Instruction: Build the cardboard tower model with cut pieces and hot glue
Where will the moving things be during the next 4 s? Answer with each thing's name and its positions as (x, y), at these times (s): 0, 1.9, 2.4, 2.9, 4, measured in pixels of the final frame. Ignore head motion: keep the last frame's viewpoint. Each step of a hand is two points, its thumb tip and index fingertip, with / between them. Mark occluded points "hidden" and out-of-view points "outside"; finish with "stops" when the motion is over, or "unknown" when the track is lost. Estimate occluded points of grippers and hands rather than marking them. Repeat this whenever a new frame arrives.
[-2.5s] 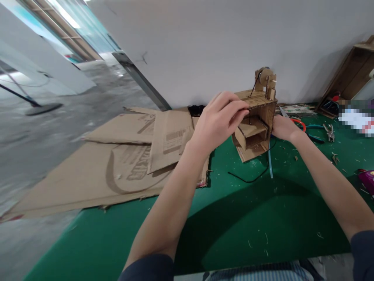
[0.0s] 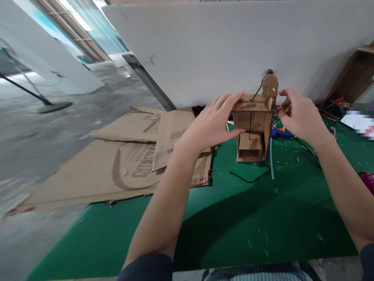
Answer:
cardboard tower model with pulley: (254, 125) (255, 124) (256, 125) (256, 125) (246, 116)
left hand: (241, 130)/(246, 92) (244, 124)/(247, 103) (242, 118)/(247, 102) (241, 123)/(248, 103) unknown
right hand: (280, 110)/(276, 97) (274, 141)/(276, 143) (278, 124)/(282, 127) (277, 128)/(281, 131) unknown

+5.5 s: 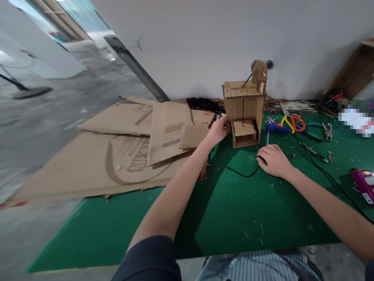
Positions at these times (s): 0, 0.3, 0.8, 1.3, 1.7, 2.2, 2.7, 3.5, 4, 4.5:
thin wooden stick: hidden (227, 124) (227, 124) (225, 121) (224, 118) (234, 129) (243, 131) (239, 130) stops
left hand: (230, 128)/(234, 119) (223, 129)/(227, 121) (225, 150)/(225, 150) (225, 124)/(226, 123) (221, 125)/(220, 124) (228, 140)/(225, 140) (238, 126)/(235, 127) (214, 98)/(211, 95) (227, 102)/(225, 102) (227, 101)/(225, 103)
right hand: (258, 157)/(258, 160) (257, 158)/(257, 159) (257, 158)/(257, 159) (257, 158)/(258, 159) (257, 158)/(257, 159) (259, 154)/(256, 151) (262, 136)/(263, 130) (260, 125)/(257, 127) (263, 137)/(261, 139) (265, 155)/(261, 157)

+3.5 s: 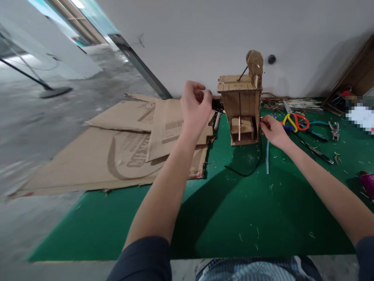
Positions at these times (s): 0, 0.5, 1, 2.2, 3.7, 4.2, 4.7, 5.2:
black string: (248, 176) (248, 175) (248, 176) (254, 183) stops
thin wooden stick: (240, 129) (240, 129) (240, 129) (240, 129) (246, 115) stops
left hand: (212, 94)/(209, 92) (226, 99)/(225, 99) stops
right hand: (261, 124)/(258, 125) (264, 136)/(262, 138) (265, 155)/(262, 157) (249, 145)/(250, 136) (246, 129)/(245, 125) (254, 126)/(252, 126) (260, 121)/(258, 122) (259, 121)/(260, 125)

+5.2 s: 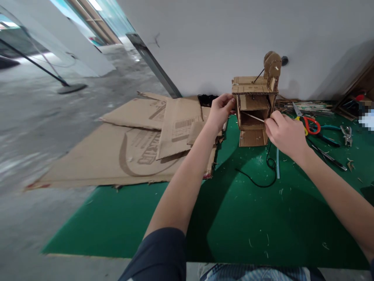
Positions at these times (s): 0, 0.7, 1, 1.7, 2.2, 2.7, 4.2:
cardboard tower model with pulley: (255, 109) (253, 109) (254, 109) (254, 109) (254, 109) (254, 109) (269, 102)
thin wooden stick: (254, 117) (241, 143) (233, 146) (232, 136) stops
white marker pen: (225, 125) (225, 125) (225, 125) (226, 118) (230, 117) (227, 122) (227, 122)
small notched cardboard piece: (196, 133) (196, 133) (196, 133) (196, 133) (196, 133) (208, 128) (306, 155)
left hand: (237, 98)/(237, 100) (236, 106)/(236, 89) (236, 106)/(236, 92) (228, 125)/(225, 123) (231, 123)/(227, 126) (219, 128)/(210, 122) (262, 115)/(260, 120)
right hand: (271, 123)/(271, 127) (247, 153)/(242, 157) (229, 157)/(229, 165) (243, 172)/(242, 175) (242, 178)/(243, 176) (242, 177)/(243, 175) (303, 144)/(285, 139)

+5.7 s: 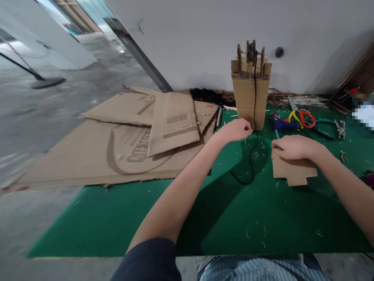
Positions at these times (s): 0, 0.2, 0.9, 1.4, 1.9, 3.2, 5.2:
black string: (252, 151) (251, 152) (237, 117) (236, 121) (234, 128) (235, 123) (235, 123)
white marker pen: (219, 117) (219, 117) (219, 117) hidden hidden (220, 112) (265, 153)
small notched cardboard piece: (293, 166) (290, 170) (263, 159) (250, 148) (254, 146) (253, 146) (253, 143)
left hand: (254, 132)/(248, 137) (261, 131)/(251, 138) (206, 70)/(212, 68) (242, 114)/(238, 114) (239, 119)/(230, 121) (221, 126)/(224, 128) (280, 178)/(277, 182)
right hand: (275, 151)/(277, 154) (274, 153)/(274, 157) (255, 141)/(247, 140) (250, 163)/(249, 148) (256, 162)/(253, 150) (255, 162)/(253, 150) (256, 159)/(256, 156)

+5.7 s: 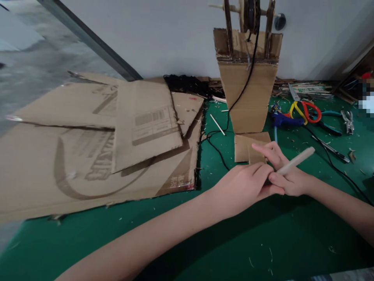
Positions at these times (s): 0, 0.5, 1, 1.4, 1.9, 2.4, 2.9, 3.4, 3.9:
white marker pen: (294, 162) (315, 125) (278, 131) (278, 132) (279, 133) (280, 133) (280, 135) (284, 132) (280, 136)
left hand: (283, 190)/(266, 180) (258, 170)/(248, 173) (255, 168)/(249, 164) stops
right hand: (267, 173)/(249, 151) (290, 121)/(293, 125) (268, 129)/(269, 132) (268, 130)/(269, 134) (269, 132)/(269, 136) (270, 133)/(271, 138) (270, 135)/(271, 140) (272, 128)/(274, 136) (267, 131)/(272, 141)

